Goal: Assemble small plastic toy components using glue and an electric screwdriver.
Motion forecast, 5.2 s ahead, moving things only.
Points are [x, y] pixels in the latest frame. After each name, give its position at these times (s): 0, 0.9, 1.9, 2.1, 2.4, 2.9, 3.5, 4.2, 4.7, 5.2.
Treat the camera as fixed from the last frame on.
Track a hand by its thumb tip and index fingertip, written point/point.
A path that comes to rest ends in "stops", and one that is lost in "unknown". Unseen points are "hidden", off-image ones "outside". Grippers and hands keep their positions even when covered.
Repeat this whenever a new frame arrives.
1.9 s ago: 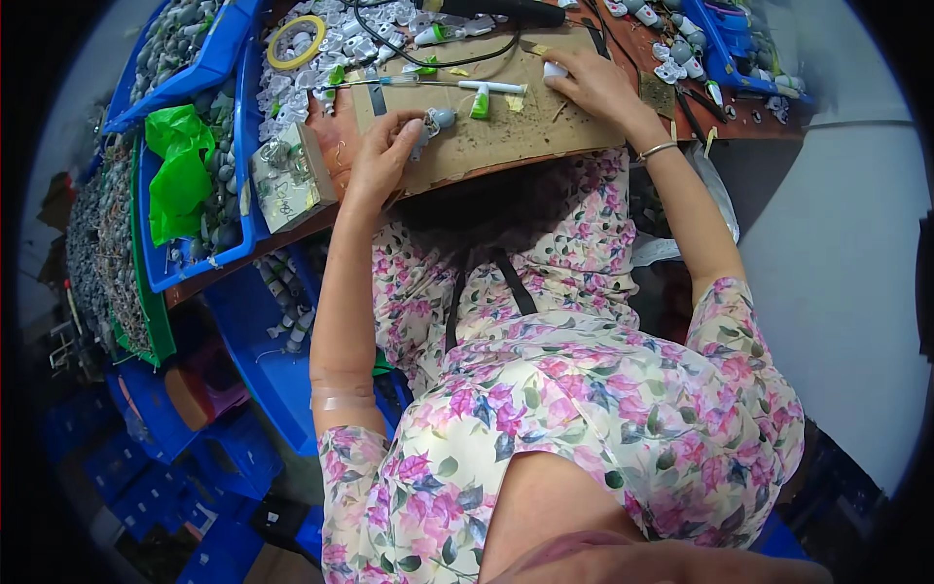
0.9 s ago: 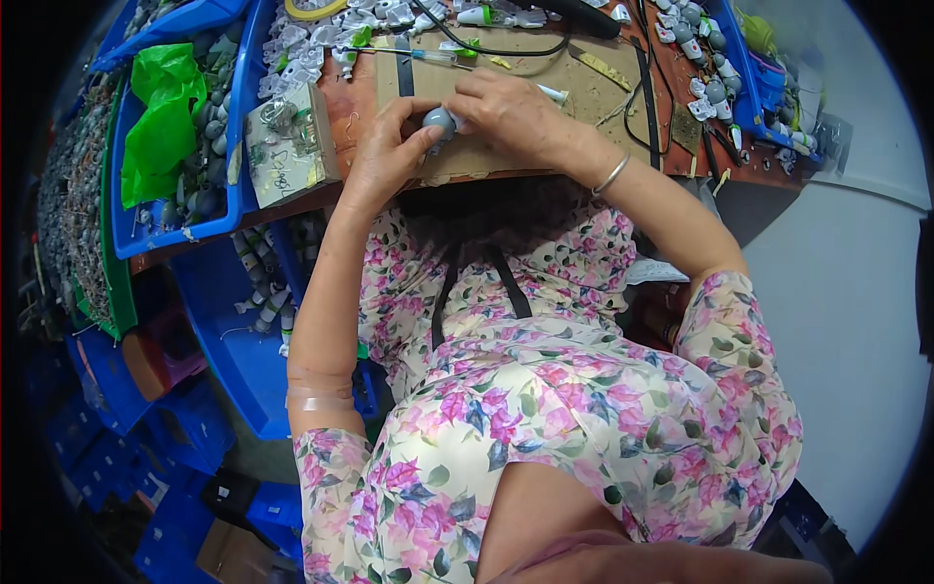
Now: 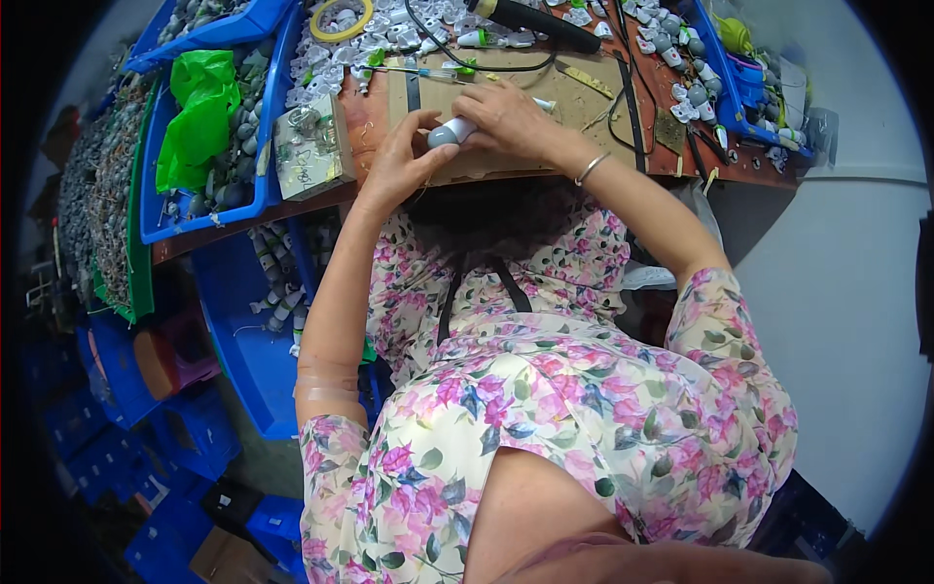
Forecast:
black electric screwdriver: [537, 22] [522, 11] [523, 49] [524, 51] [518, 60] [509, 62] [504, 48] [496, 48] [511, 49] [506, 43]
left hand: [452, 146]/[443, 126] [402, 98]/[399, 87] [404, 118]/[420, 139] [427, 133]/[432, 144] [446, 141]/[447, 140] [455, 145]/[445, 134] [454, 147]/[442, 116] [455, 135]/[443, 114] [455, 133]/[448, 127] [454, 147]/[440, 114]
right hand: [470, 136]/[466, 112] [511, 26]/outside outside outside outside [512, 18]/outside [476, 29]/outside [513, 22]/outside [522, 31]/outside [490, 43]/outside

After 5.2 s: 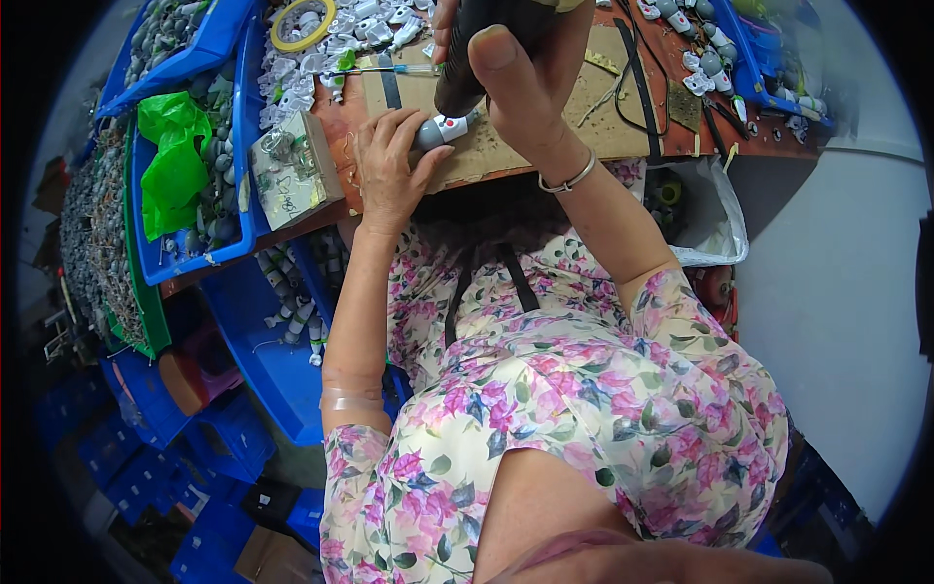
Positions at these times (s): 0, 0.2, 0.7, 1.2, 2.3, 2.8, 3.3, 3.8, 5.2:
grey and white toy limb: [439, 131] [438, 133] [420, 158] [422, 156] [408, 117] [406, 196] [362, 215] [297, 207] [308, 197]
white cover with red dot: [452, 127] [453, 129] hidden hidden hidden [409, 196] [362, 215] [293, 208] [315, 197]
black electric screwdriver: [479, 36] [476, 33] [401, 20] [399, 24] [558, 21] stops
white and green shell half: hidden hidden [512, 103] [512, 103] [512, 103] [381, 228] [374, 224] hidden [321, 151]
left hand: [447, 147]/[426, 113] [446, 147]/[426, 115] [443, 155]/[422, 125] [446, 153]/[423, 125] [374, 121]/[400, 103] [427, 201]/[398, 171] [395, 210]/[366, 194] [320, 201]/[309, 184] [371, 170]/[313, 168]
right hand: [450, 50]/outside [440, 58]/outside [346, 97]/outside [349, 99]/outside [500, 31]/[506, 18] [411, 98]/[404, 110] [341, 127]/[349, 130] [327, 129]/[334, 122] [316, 121]/[334, 122]

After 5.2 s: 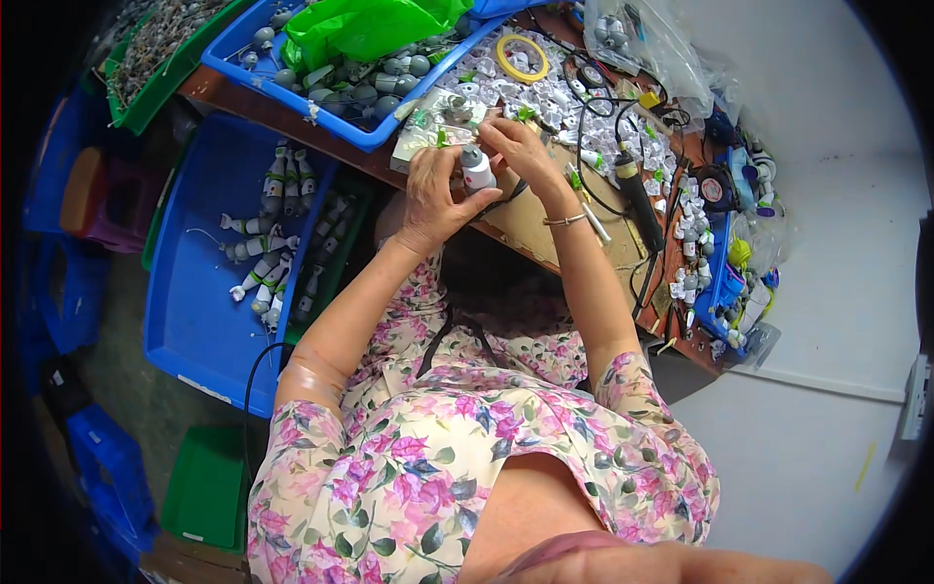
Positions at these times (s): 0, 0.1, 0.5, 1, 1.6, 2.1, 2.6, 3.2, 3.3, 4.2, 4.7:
grey and white toy limb: [476, 169] [473, 170] [478, 164] [552, 198] [610, 264] [574, 268] [564, 263] [556, 259] [556, 259] [533, 278] [533, 281]
white cover with red dot: [479, 175] [475, 176] [481, 168] [553, 198] [610, 264] [573, 266] [563, 263] [555, 259] [555, 259] [535, 273] [537, 276]
white and green shell half: [441, 142] [438, 142] [451, 133] [496, 164] [557, 235] [543, 227] [546, 222] [532, 213] [533, 213] [525, 237] [526, 241]
left hand: [498, 194]/[464, 152] [496, 195]/[462, 153] [494, 188]/[466, 154] [545, 214]/[536, 198] [582, 231]/[585, 233] [563, 220]/[562, 218] [565, 233]/[566, 219] [554, 219]/[563, 225] [554, 219]/[562, 225] [552, 276]/[555, 251] [554, 277]/[559, 256]
right hand: [481, 126]/[477, 136] [471, 128]/[469, 139] [489, 126]/[487, 133] [546, 222]/[561, 185] [598, 288]/[610, 255] [560, 287]/[588, 257] [548, 283]/[578, 254] [537, 279]/[572, 252] [537, 280]/[572, 252] [562, 261]/[563, 253] [560, 258]/[568, 249]

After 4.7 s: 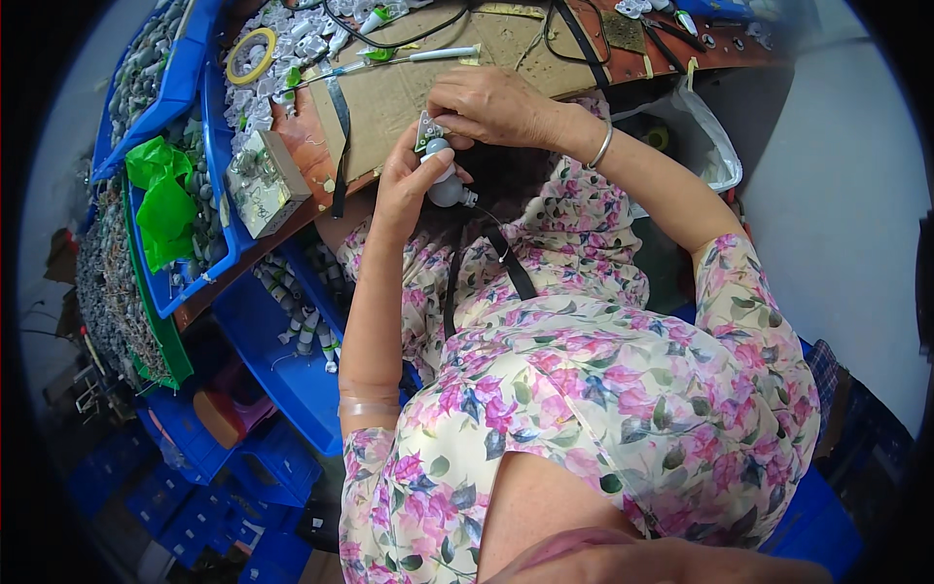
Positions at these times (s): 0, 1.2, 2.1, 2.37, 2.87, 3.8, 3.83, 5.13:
grey and white toy limb: [442, 172] [418, 186] [379, 197] [376, 199] [398, 191] [371, 145] [369, 145] [370, 162]
white cover with red dot: [439, 165] hidden hidden hidden hidden hidden hidden [362, 159]
white and green shell half: [429, 131] [403, 142] [358, 159] [354, 160] [378, 147] [339, 127] [337, 127] [332, 149]
white and purple toy foot: hidden hidden hidden [331, 85] [389, 106] [310, 103] [308, 103] [302, 131]
left hand: [448, 151]/[447, 120] [409, 136]/[420, 134] [358, 159]/[371, 151] [352, 160]/[367, 151] [379, 142]/[397, 140] [333, 132]/[346, 114] [334, 130]/[345, 111] [356, 156]/[342, 131]
right hand: [440, 126]/[441, 109] [415, 125]/[425, 113] [287, 88]/[286, 79] [317, 107]/[312, 92] [372, 134]/[370, 121] [380, 158]/[385, 124] [379, 158]/[384, 124] [377, 69]/[382, 54]

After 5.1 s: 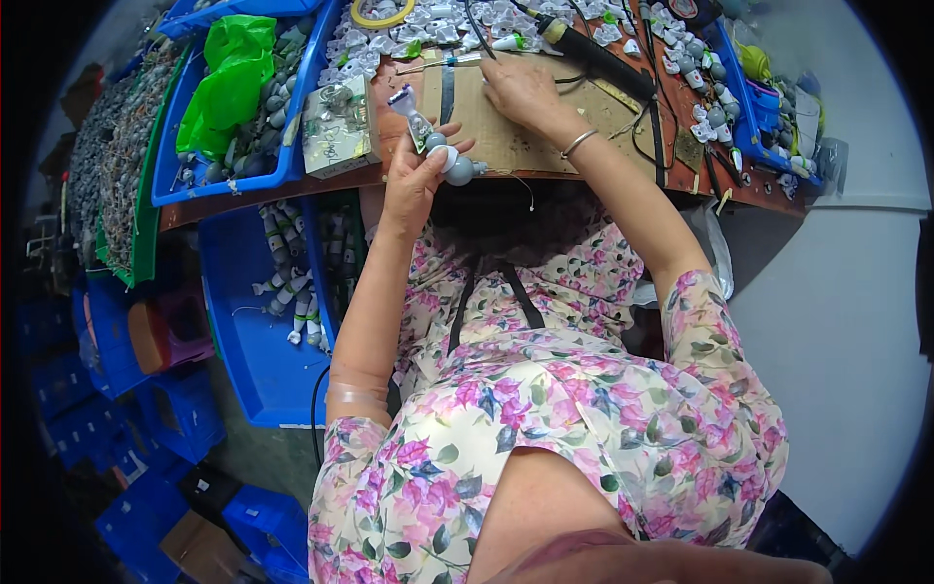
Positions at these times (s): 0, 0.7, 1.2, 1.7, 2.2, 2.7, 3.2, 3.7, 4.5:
grey and white toy limb: [448, 161] [449, 164] [475, 169] [506, 187] [509, 193] [514, 184] [502, 174] [469, 192] [450, 214]
white cover with red dot: [442, 155] [445, 158] [474, 166] hidden hidden hidden hidden [469, 192] [450, 214]
black electric screwdriver: [598, 60] [598, 60] [598, 60] [598, 60] [598, 60] [598, 60] [598, 60] [591, 53] [440, 7]
white and green shell half: [420, 131] [422, 132] [462, 134] [498, 153] [504, 163] hidden hidden hidden hidden
white and green shell half: hidden [472, 117] [500, 121] [520, 156] [517, 161] [525, 168] [519, 164] [481, 154] [468, 182]
white and purple toy foot: [403, 101] [405, 102] [458, 98] [508, 112] [527, 121] [556, 142] [556, 154] [487, 117] [489, 154]
left hand: [442, 149]/[434, 120] [444, 151]/[437, 121] [482, 161]/[473, 123] [516, 181]/[513, 141] [521, 188]/[516, 150] [526, 196]/[533, 148] [527, 175]/[507, 169] [477, 140]/[487, 160] [478, 169]/[477, 193]
right hand: [485, 83]/[494, 73] [475, 119]/[477, 107] [495, 131]/[497, 119] [513, 159]/[518, 149] [517, 161]/[524, 140] [531, 165]/[524, 145] [541, 157]/[543, 164] [571, 62]/[580, 31] outside

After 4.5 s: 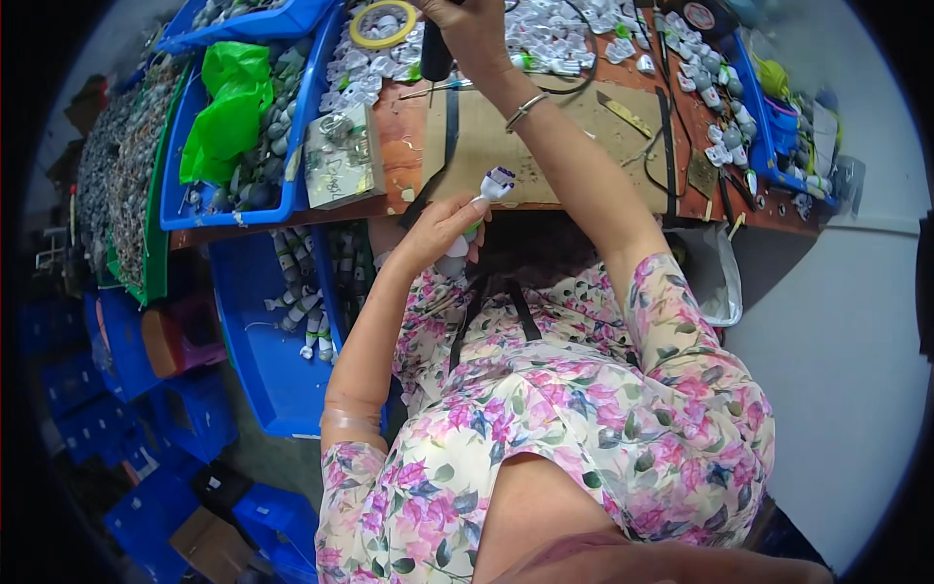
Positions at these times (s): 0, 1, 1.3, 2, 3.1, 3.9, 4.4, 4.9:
grey and white toy limb: [457, 245] [490, 195] [492, 195] [488, 194] [486, 195] [481, 204] [479, 201] [477, 212]
white cover with red dot: [457, 245] [490, 195] [492, 195] [488, 194] [486, 195] [481, 200] [479, 200] hidden
black electric screwdriver: [438, 36] [515, 66] [519, 87] [507, 87] [506, 87] [495, 83] [517, 74] [606, 73]
white and green shell half: [474, 216] [478, 159] [479, 158] [479, 157] [476, 159] [474, 169] stops
white and purple toy foot: [496, 184] [473, 119] [475, 116] [471, 120] [469, 120] hidden hidden [489, 122]
left hand: [484, 201]/[484, 222] [497, 167]/[490, 148] [502, 167]/[490, 146] [477, 155]/[490, 149] [483, 167]/[487, 147] [496, 172]/[496, 152] [495, 174]/[493, 155] [502, 202]/[483, 149]
right hand: outside outside outside [516, 7]/outside [515, 42]/outside [466, 136]/[500, 23] [493, 113]/[488, 38] [583, 76]/[593, 45]

